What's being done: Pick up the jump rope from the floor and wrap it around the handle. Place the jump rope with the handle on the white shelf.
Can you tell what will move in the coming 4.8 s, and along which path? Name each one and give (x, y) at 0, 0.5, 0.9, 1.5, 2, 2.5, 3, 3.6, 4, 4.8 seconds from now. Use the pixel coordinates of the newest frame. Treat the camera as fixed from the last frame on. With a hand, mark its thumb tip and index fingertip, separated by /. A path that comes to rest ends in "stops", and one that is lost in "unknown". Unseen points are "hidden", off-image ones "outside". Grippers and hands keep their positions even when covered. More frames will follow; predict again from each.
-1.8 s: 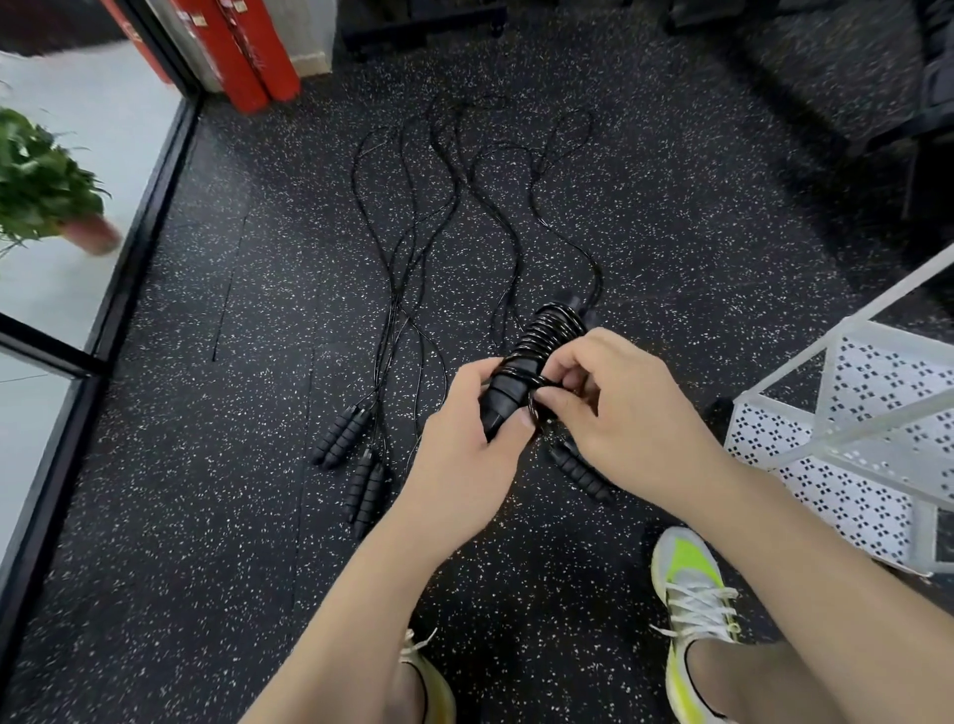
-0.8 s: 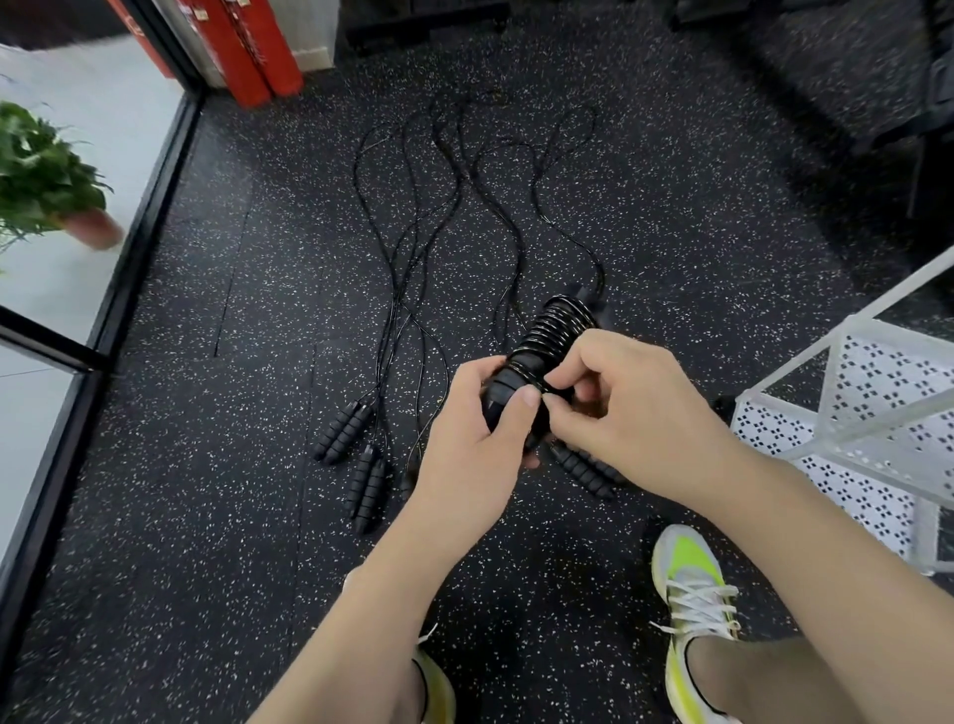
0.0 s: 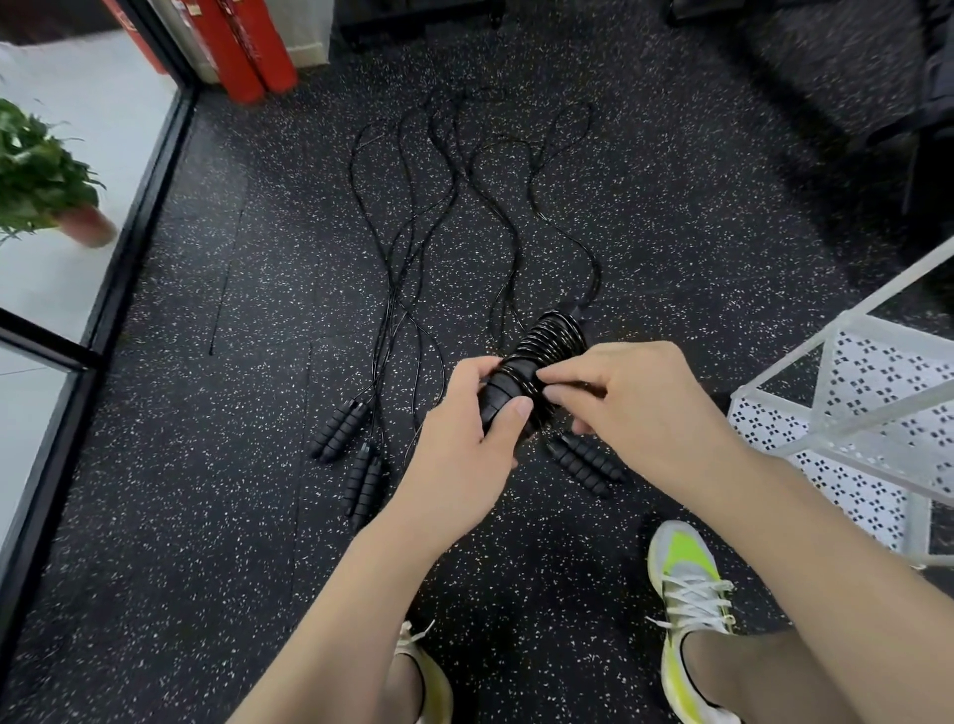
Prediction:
black jump rope with foam handles: (529, 370) (539, 354) (540, 353) (642, 371) outside outside outside outside outside hidden
left hand: (521, 395)/(515, 370) (517, 385)/(518, 339) (511, 383)/(528, 356) (626, 412)/(596, 352) outside/(942, 419) outside outside outside outside (553, 495)/(561, 453)
right hand: (549, 387)/(534, 379) (572, 365)/(582, 368) (587, 345)/(587, 349) (635, 379)/(648, 352) outside outside outside outside outside (569, 476)/(555, 479)

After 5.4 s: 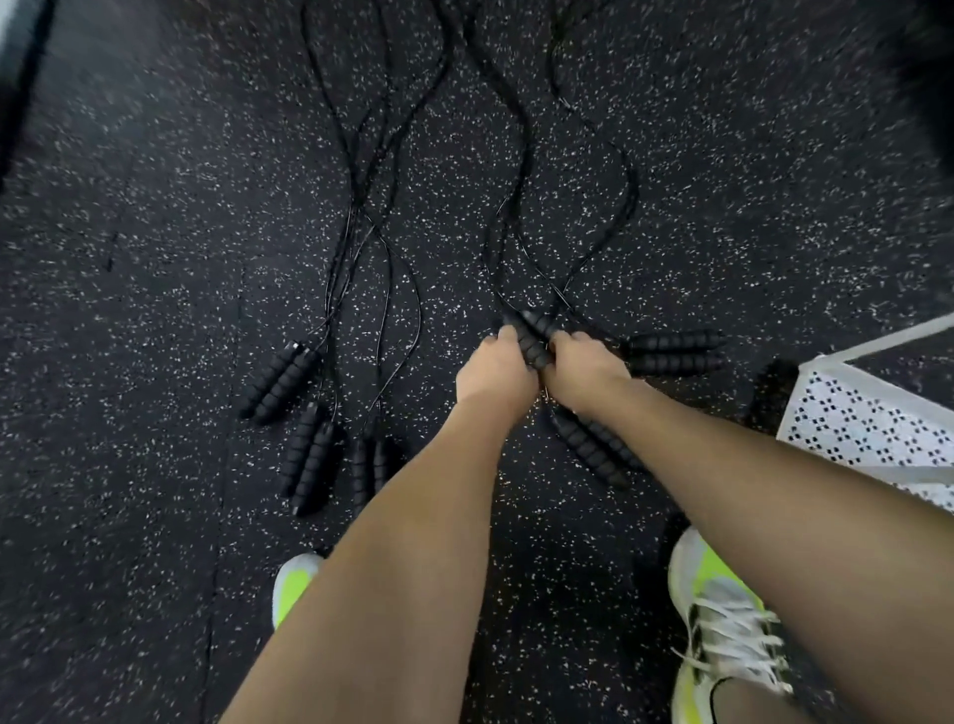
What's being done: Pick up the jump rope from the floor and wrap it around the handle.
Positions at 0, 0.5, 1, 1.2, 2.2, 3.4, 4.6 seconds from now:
black jump rope with foam handles: (534, 336) (532, 343) (513, 303) (523, 297) (606, 452) (562, 393) (232, 303)
left hand: (524, 364)/(513, 345) (493, 394)/(482, 378) (502, 296)/(527, 345) (587, 321)/(544, 329) outside/(759, 387) (579, 466)/(591, 356) (369, 245)/(361, 181)
right hand: (548, 360)/(558, 345) (525, 373)/(563, 340) (503, 332)/(546, 325) (515, 351)/(561, 343) unknown

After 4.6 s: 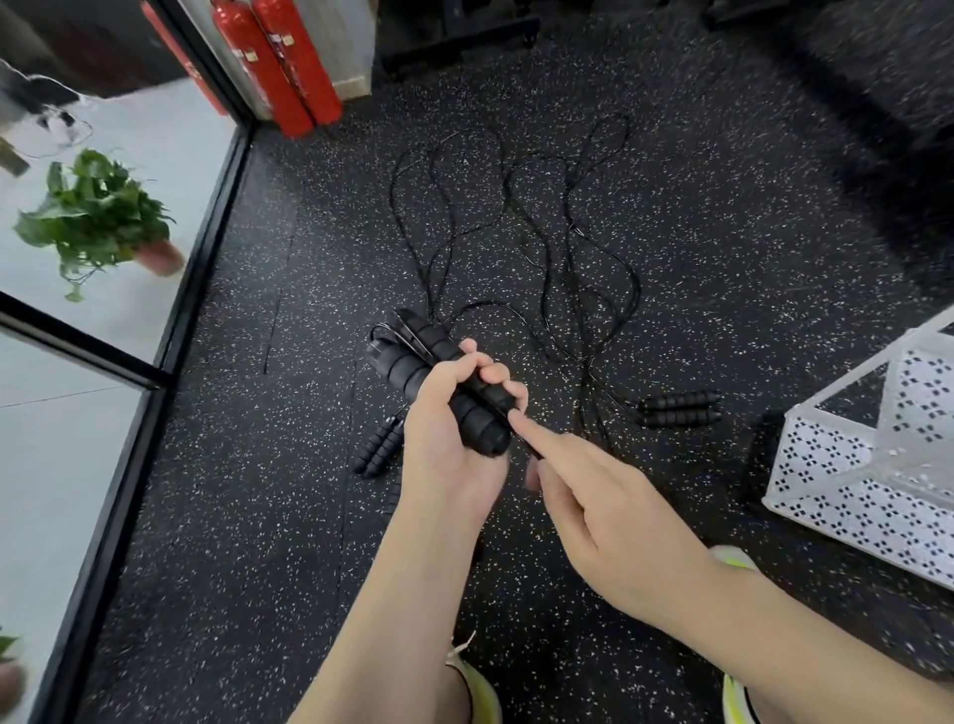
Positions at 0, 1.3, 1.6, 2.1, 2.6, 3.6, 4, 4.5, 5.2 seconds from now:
black jump rope with foam handles: (444, 382) (595, 453) (589, 476) (584, 460) (569, 420) (552, 438) (606, 474) (612, 465) (549, 398)
left hand: (490, 363)/(485, 344) (621, 522)/(595, 389) (572, 495)/(566, 445) (559, 477)/(552, 442) (559, 463)/(550, 423) (527, 454)/(522, 418) (576, 484)/(579, 457) (590, 491)/(608, 453) (540, 428)/(539, 375)
right hand: (542, 469)/(509, 412) (610, 393)/(641, 440) (592, 412)/(619, 462) (590, 411)/(662, 458) (624, 373)/(632, 418) (586, 460)/(567, 454) (629, 458)/(635, 436) (642, 410)/(635, 409) (590, 424)/(583, 447)

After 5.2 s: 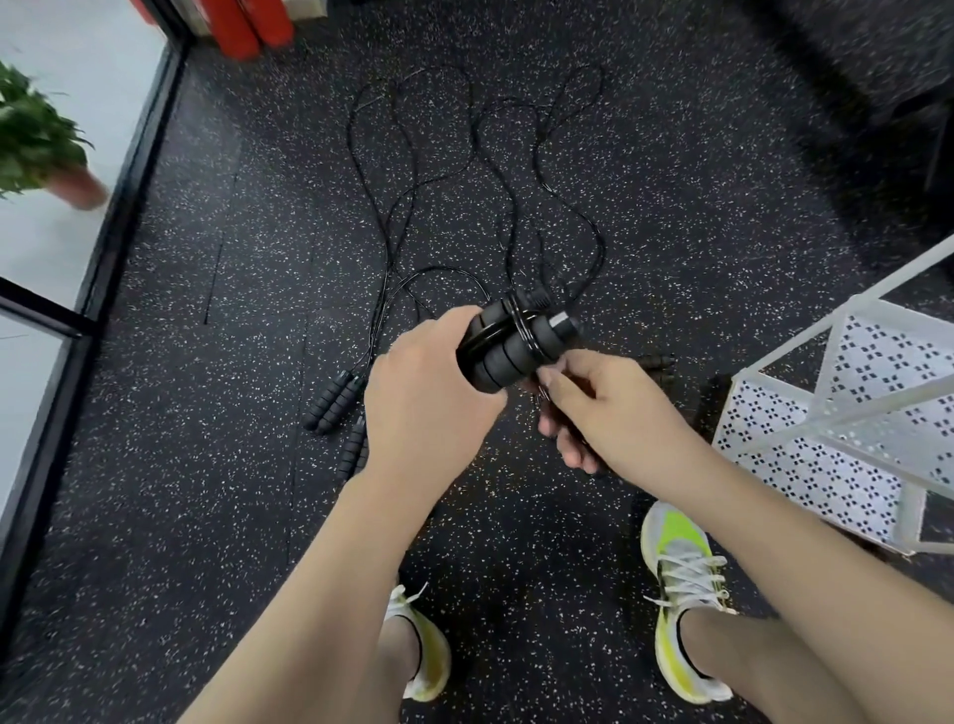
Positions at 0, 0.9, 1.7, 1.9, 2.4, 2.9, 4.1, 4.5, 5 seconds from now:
black jump rope with foam handles: (504, 345) (525, 404) (563, 397) (538, 358) (502, 352) (520, 404) (554, 360) (521, 358) (511, 334)
left hand: (493, 377)/(494, 321) (498, 410)/(509, 366) (536, 419)/(553, 366) (520, 386)/(525, 335) (488, 379)/(474, 353) (516, 429)/(513, 372) (554, 396)/(547, 331) (511, 392)/(491, 359) (519, 388)/(492, 353)
right hand: (545, 373)/(536, 397) (560, 363)/(557, 356) (580, 347)/(571, 368) (571, 377)/(560, 398) (534, 402)/(503, 406) (537, 398)/(534, 393) (580, 372)/(570, 394) (500, 394)/(510, 408) (537, 384)/(539, 416)

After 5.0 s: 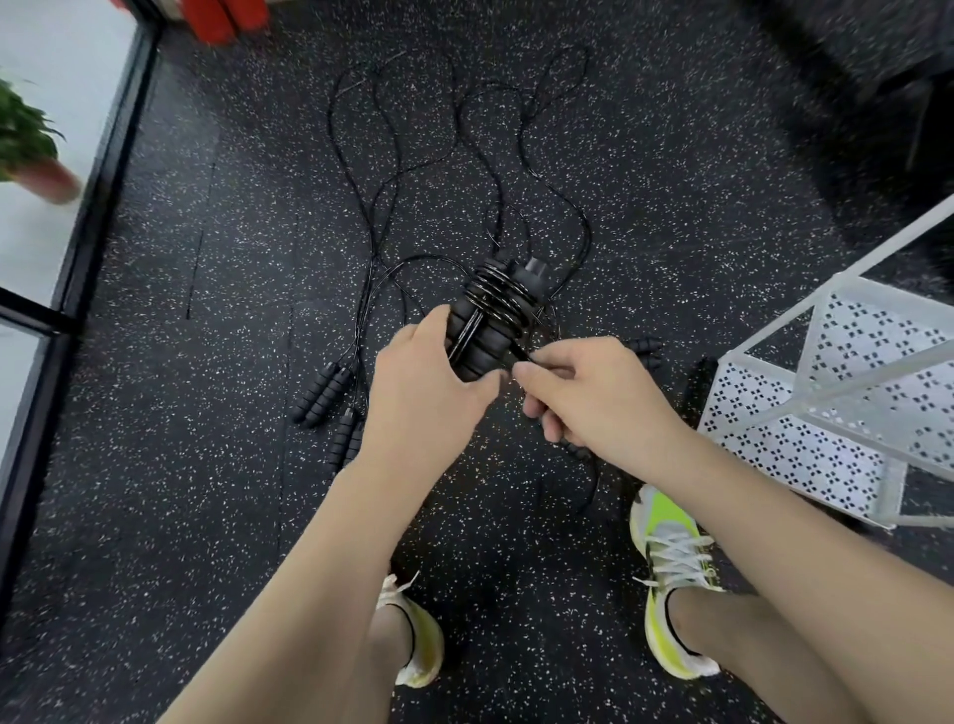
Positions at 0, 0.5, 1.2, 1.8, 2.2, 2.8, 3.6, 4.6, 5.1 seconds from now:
black jump rope with foam handles: (492, 316) (497, 359) (548, 423) (553, 334) (492, 307) (503, 366) (564, 416) (510, 315) (499, 340)
left hand: (501, 371)/(474, 337) (482, 403)/(491, 338) (504, 457)/(538, 368) (536, 406)/(518, 311) (505, 362)/(463, 295) (498, 410)/(506, 350) (520, 455)/(553, 365) (496, 360)/(475, 297) (490, 384)/(488, 312)
right hand: (518, 367)/(521, 399) (529, 364)/(524, 356) (547, 373)/(540, 370) (570, 358)/(561, 362) (525, 353)/(526, 390) (529, 370)/(532, 355) (565, 359)/(560, 354) (518, 381)/(514, 409) (525, 388)/(518, 364)

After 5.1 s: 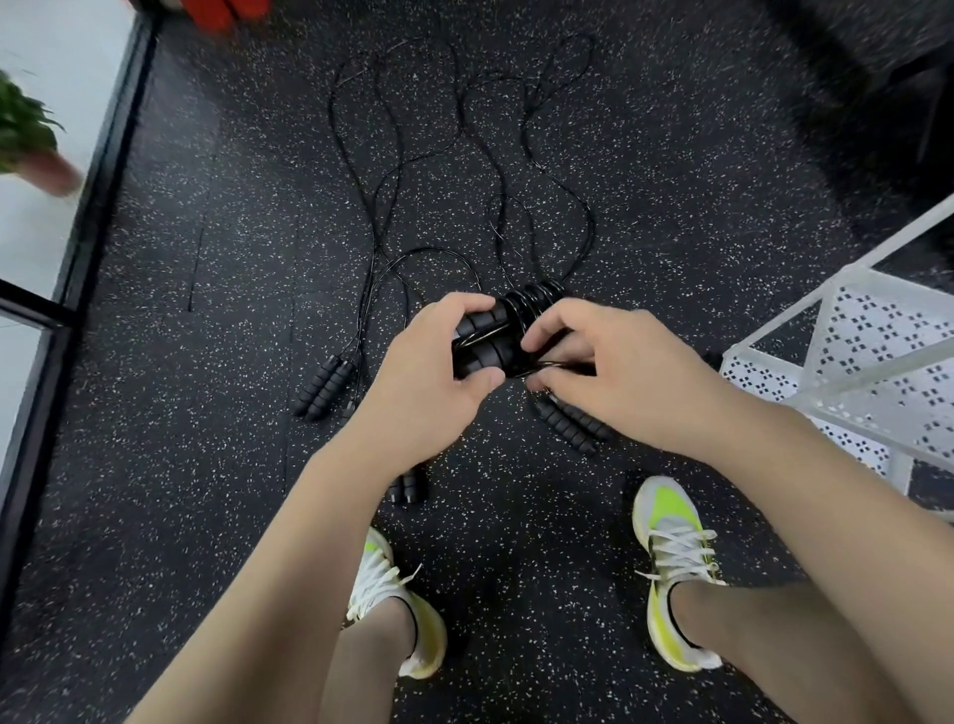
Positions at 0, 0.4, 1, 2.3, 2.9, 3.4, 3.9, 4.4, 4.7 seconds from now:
black jump rope with foam handles: (504, 331) (561, 407) (603, 351) (524, 298) (534, 310) (536, 301) (537, 310) (546, 298) (546, 294)
left hand: (494, 376)/(493, 303) (518, 430)/(547, 360) (522, 405)/(544, 323) (520, 365)/(479, 277) (542, 381)/(522, 298) (540, 374)/(520, 287) (514, 321)/(528, 294) (526, 329)/(531, 292) (530, 320)/(538, 282)
right hand: (530, 380)/(523, 356) (553, 386)/(565, 352) (569, 348)/(589, 371) (555, 334)/(535, 319) (544, 329)/(548, 327) (541, 322)/(549, 333) (547, 317)/(559, 322) (556, 314)/(574, 329) (559, 311)/(577, 324)

